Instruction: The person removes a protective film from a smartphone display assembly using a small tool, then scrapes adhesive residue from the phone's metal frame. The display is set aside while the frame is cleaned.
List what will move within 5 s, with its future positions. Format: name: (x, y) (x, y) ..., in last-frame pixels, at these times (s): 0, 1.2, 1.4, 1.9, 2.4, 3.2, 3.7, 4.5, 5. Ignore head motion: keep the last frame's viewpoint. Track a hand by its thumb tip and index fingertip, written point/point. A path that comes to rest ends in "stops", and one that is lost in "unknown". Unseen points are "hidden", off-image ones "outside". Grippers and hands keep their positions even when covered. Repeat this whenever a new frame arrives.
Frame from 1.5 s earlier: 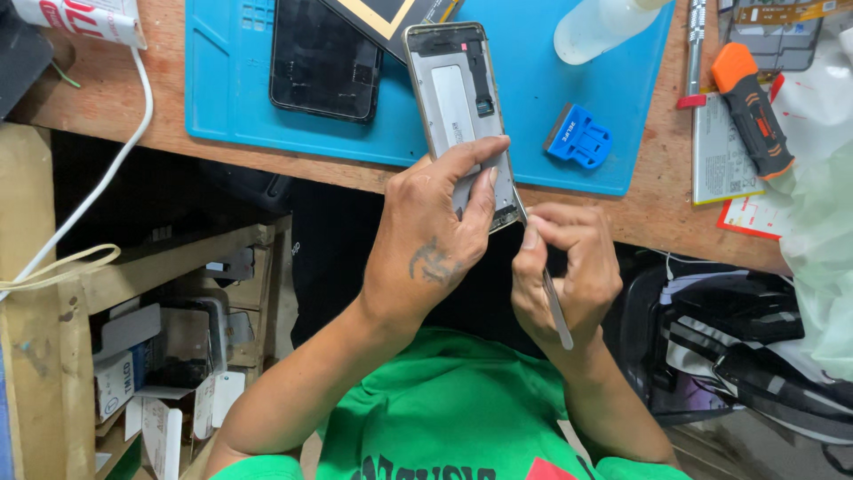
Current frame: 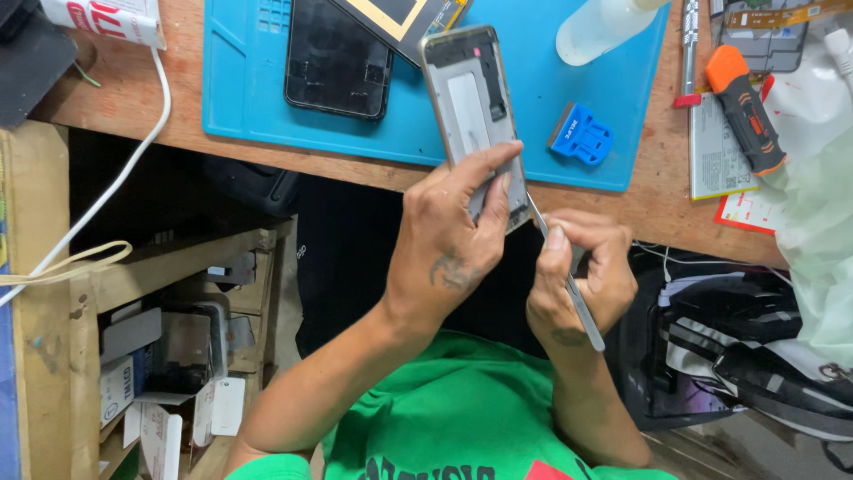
silver smartphone metal frame: (477, 129) (479, 147) (476, 147) (474, 149) (476, 148) (476, 152) (476, 152) (481, 154) (482, 155)
metal tweezers: (566, 275) (570, 284) (568, 281) (566, 276) (563, 291) (551, 214) (551, 235) (554, 241) (555, 242)
left hand: (503, 177)/(515, 140) (508, 193)/(516, 157) (509, 191)/(515, 156) (507, 189)/(515, 154) (505, 192)/(512, 160) (503, 192)/(464, 88) (502, 190)/(461, 91) (506, 193)/(469, 97) (505, 194)/(470, 97)
right hand: (558, 231)/(558, 230) (562, 240)/(564, 238) (559, 238)/(558, 239) (555, 231)/(556, 231) (553, 242)/(556, 239) (543, 175)/(544, 181) (542, 191)/(542, 197) stops

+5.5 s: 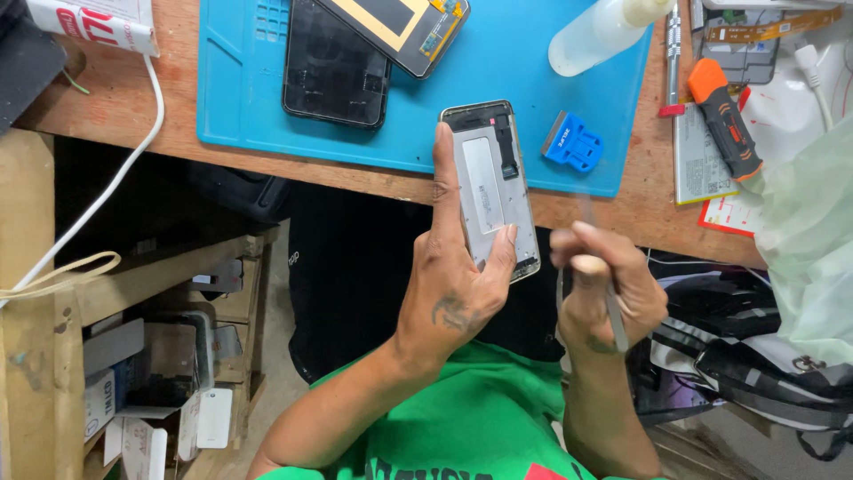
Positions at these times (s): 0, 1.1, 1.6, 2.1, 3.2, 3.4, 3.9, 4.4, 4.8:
silver smartphone metal frame: (490, 193) (483, 217) (477, 216) (477, 215) (480, 214) (482, 212) stops
metal tweezers: (605, 280) (590, 322) (564, 290) (553, 294) (563, 291) (556, 290) (543, 284) (548, 297) (542, 250)
left hand: (503, 233)/(425, 129) (492, 260)/(424, 153) (493, 248)/(430, 160) (491, 247)/(449, 173) (494, 246)/(452, 168) (495, 247)/(453, 168) (499, 250)/(458, 167) (503, 244)/(454, 155) (501, 243)/(458, 162)
right hand: (583, 249)/(584, 226) (565, 294)/(552, 289) (539, 257)/(543, 241) (531, 253)/(537, 246) (547, 252)/(546, 242) (531, 254)/(537, 243) (516, 251)/(525, 235) (523, 262)/(529, 245) (517, 228)/(524, 208)

